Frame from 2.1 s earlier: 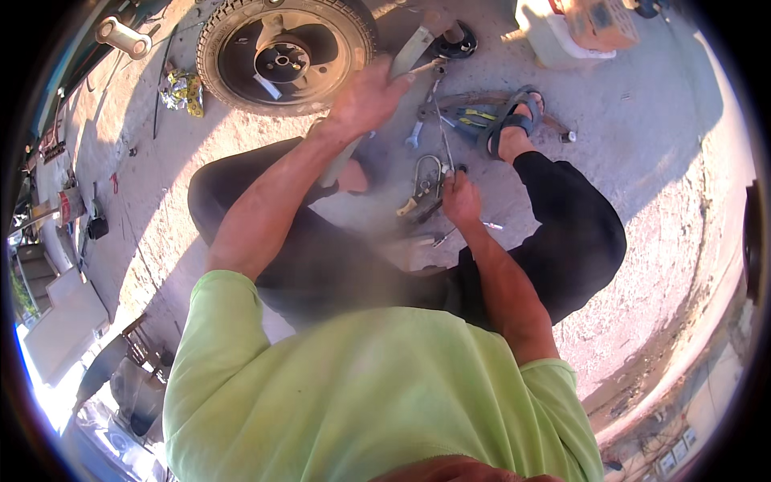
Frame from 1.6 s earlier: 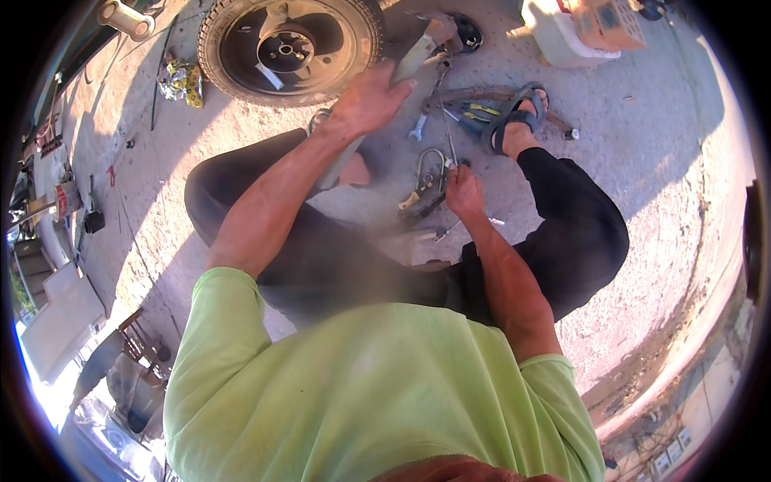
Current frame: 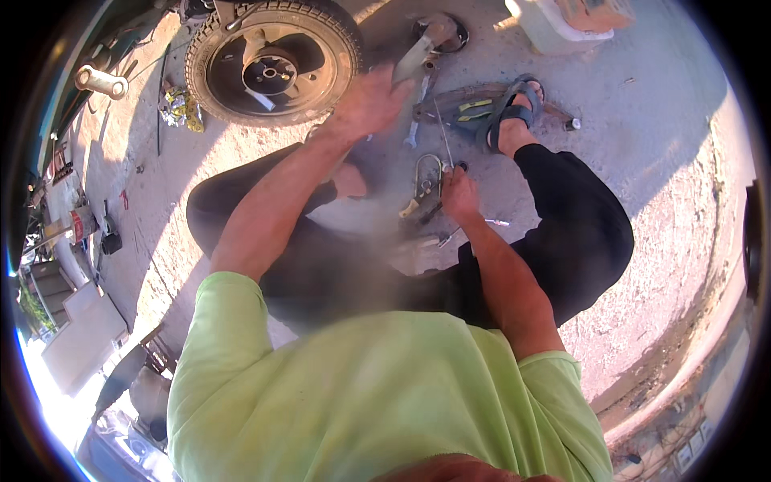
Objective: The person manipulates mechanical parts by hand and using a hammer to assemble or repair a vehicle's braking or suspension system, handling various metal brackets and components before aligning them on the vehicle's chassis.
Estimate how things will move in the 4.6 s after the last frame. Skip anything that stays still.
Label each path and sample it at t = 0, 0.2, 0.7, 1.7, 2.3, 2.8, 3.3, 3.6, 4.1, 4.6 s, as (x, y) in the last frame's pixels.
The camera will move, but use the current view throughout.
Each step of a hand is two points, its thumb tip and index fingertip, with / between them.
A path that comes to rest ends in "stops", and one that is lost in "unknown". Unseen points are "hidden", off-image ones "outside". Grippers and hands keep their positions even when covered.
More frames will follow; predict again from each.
claw hammer with pale handle: (392, 84) (369, 98) (299, 154) (299, 143) (302, 141) (309, 133) (312, 134) (307, 136) (316, 137) (324, 138)
long thin metal rod with crosspiece: (443, 135) (443, 129) (439, 89) (395, 93) stops
left hand: (400, 87)/(381, 74) (389, 94)/(372, 100) (316, 146)/(321, 146) (315, 144)/(319, 141) (321, 138)/(324, 136) (327, 135)/(328, 136) (335, 136)/(333, 134) (331, 137)/(331, 135) (334, 143)/(332, 143) (341, 145)/(341, 142)
right hand: (442, 169)/(448, 176) (448, 166)/(451, 175) (440, 123)/(444, 129) (435, 95)/(436, 109) (429, 88)/(431, 96) (418, 101)/(420, 105) (418, 110)/(419, 113) (426, 119)/(428, 120) (431, 95)/(432, 107) (421, 89)/(420, 101)

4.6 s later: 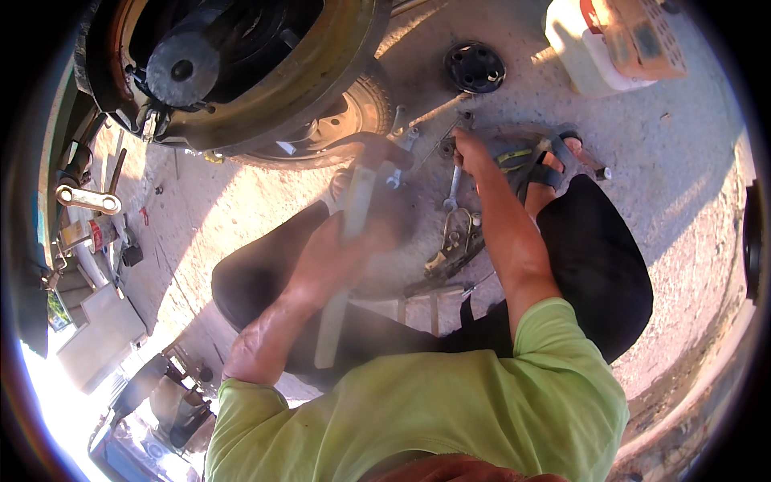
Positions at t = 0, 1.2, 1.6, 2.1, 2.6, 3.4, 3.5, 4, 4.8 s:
claw hammer with pale handle: (352, 227) (336, 230) (329, 243) (339, 251) (345, 239) (362, 229) (365, 223) (386, 199) (431, 170)
long thin metal rod with crosspiece: (436, 147) (420, 137) (439, 156) (437, 232) (447, 229) (451, 229) (450, 231) (457, 230) (468, 228)
left hand: (371, 239)/(371, 228) (359, 238)/(361, 228) (347, 245)/(350, 230) (360, 253)/(355, 248) (364, 234)/(357, 226) (381, 229)/(373, 220) (382, 226)/(374, 216) (408, 198)/(396, 177) (460, 193)/(435, 156)
right hand: (453, 128)/(452, 141) (433, 107)/(434, 113) (457, 110)/(448, 120) (466, 224)/(461, 229) (465, 226)/(461, 221) (466, 221)/(464, 223) (465, 222)/(463, 224) (466, 228)/(466, 227) (470, 230)/(469, 232)

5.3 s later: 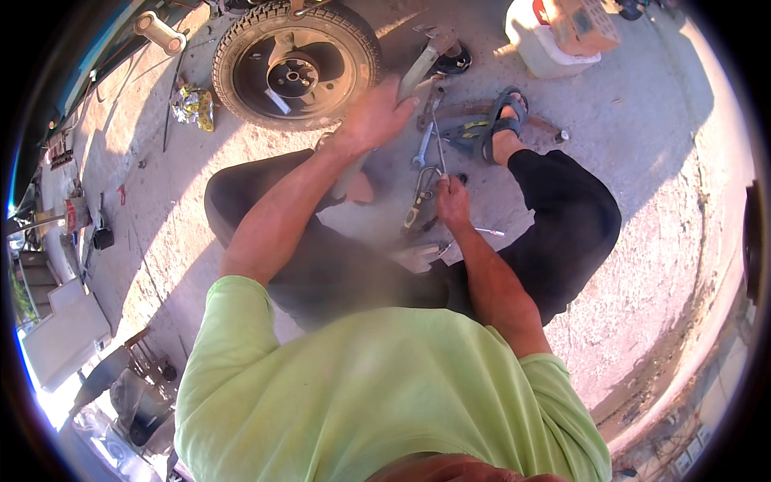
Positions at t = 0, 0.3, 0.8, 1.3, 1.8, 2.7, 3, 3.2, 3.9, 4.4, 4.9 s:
claw hammer with pale handle: (395, 100) (383, 115) (386, 114) (386, 119) (397, 98) (391, 119) (396, 115) (416, 66) (346, 143) (389, 217) (394, 191)
long thin metal rod with crosspiece: (438, 142) (436, 146) (437, 152) (436, 149) (435, 144) (440, 153) (437, 148) (441, 151) (445, 150) (480, 77) (503, 24)
long silver combination wrench: (426, 133) (426, 133) (426, 133) (426, 133) (426, 133) (426, 133) (426, 133) (426, 133) (426, 133) (426, 133) (436, 100)
left hand: (414, 100)/(399, 91) (402, 115)/(391, 99) (408, 114)/(396, 108) (404, 118)/(390, 104) (410, 104)/(395, 99) (411, 119)/(396, 115) (413, 113)/(396, 107) (431, 84)/(411, 77) (387, 131)/(380, 139) (408, 200)/(406, 205) (437, 136)/(426, 124)
right hand: (443, 177)/(443, 185) (442, 177)/(443, 186) (440, 177)/(441, 185) (440, 178)/(441, 185) (441, 184)/(441, 192) (445, 181)/(447, 190) (443, 180)/(445, 189) (445, 185)/(446, 191) (446, 179)/(446, 186) (470, 61)/(466, 82) (505, 15)/(492, 29)

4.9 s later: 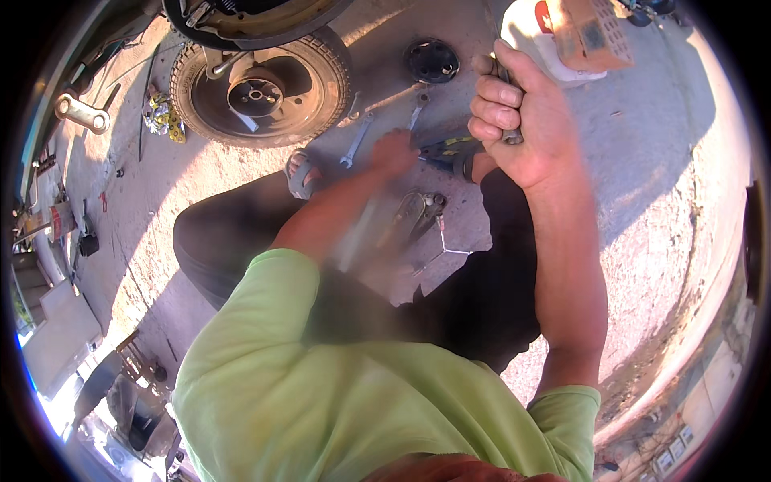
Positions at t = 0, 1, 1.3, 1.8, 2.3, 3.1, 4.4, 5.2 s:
long thin metal rod with crosspiece: (498, 60) (524, 40) (516, 44) (508, 40) (521, 53) (502, 55) (457, 71) (421, 170)
long silver combination wrench: (414, 120) (366, 133) (364, 129) hidden hidden (397, 144) (388, 138) hidden
left hand: (416, 154)/(405, 139) (378, 117)/(384, 108) (386, 118)/(390, 107) (397, 118)/(394, 111) (403, 128)/(400, 127) (410, 139)/(407, 133) (402, 138)/(391, 138) (379, 216)/(377, 212)
right hand: (502, 48)/(482, 65) (535, 60)/(518, 76) (531, 69)/(508, 80) (528, 70)/(507, 89) (547, 75)/(518, 85) (519, 74)/(489, 84) (466, 98)/(456, 118) (422, 190)/(423, 195)

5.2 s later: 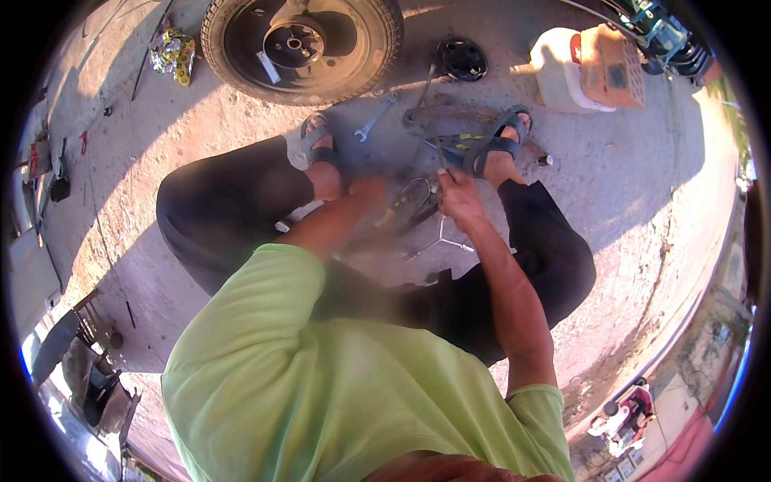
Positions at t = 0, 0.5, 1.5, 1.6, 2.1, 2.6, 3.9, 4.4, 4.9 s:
claw hammer with pale handle: (359, 211) (364, 198) (438, 170) (432, 172) (430, 194) (436, 197) (453, 216) (451, 217) (448, 203)
left hand: (377, 196)/(375, 193) (375, 188)/(368, 174) (413, 113)/(393, 117) (411, 114)/(391, 117) (407, 123)/(393, 126) (413, 123)/(404, 128) (405, 145)/(398, 150) (408, 140)/(397, 147) (418, 142)/(402, 150)
right hand: (437, 176)/(435, 181) (446, 183)/(448, 183) (439, 189)/(443, 200) (440, 189)/(444, 199) (444, 188)/(445, 196) (444, 188)/(448, 195) (451, 188)/(448, 197) (446, 191)/(446, 198) (440, 195)/(443, 205)

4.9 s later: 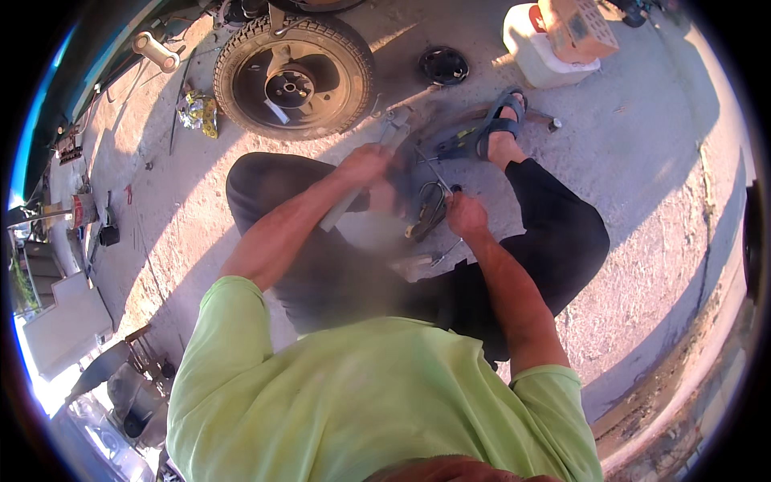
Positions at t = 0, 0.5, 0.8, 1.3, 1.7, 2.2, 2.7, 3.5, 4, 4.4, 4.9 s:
claw hammer with pale handle: (376, 157) (370, 147) (373, 147) (375, 149) (366, 136) (370, 142) (371, 141) (386, 142) (377, 145) (379, 145) (378, 129)
long thin metal rod with crosspiece: (434, 169) (442, 163) (440, 161) (440, 165) (444, 167) (449, 154) (444, 161) (438, 158) (443, 159) (442, 163) (441, 165)
left hand: (399, 139)/(392, 151) (377, 137)/(381, 144) (381, 136)/(382, 145) (392, 130)/(384, 135) (374, 121)/(378, 132) (379, 128)/(382, 137) (381, 126)/(383, 137) (395, 135)/(396, 143) (387, 138)/(388, 149) (390, 136)/(390, 148) (384, 121)/(384, 130)

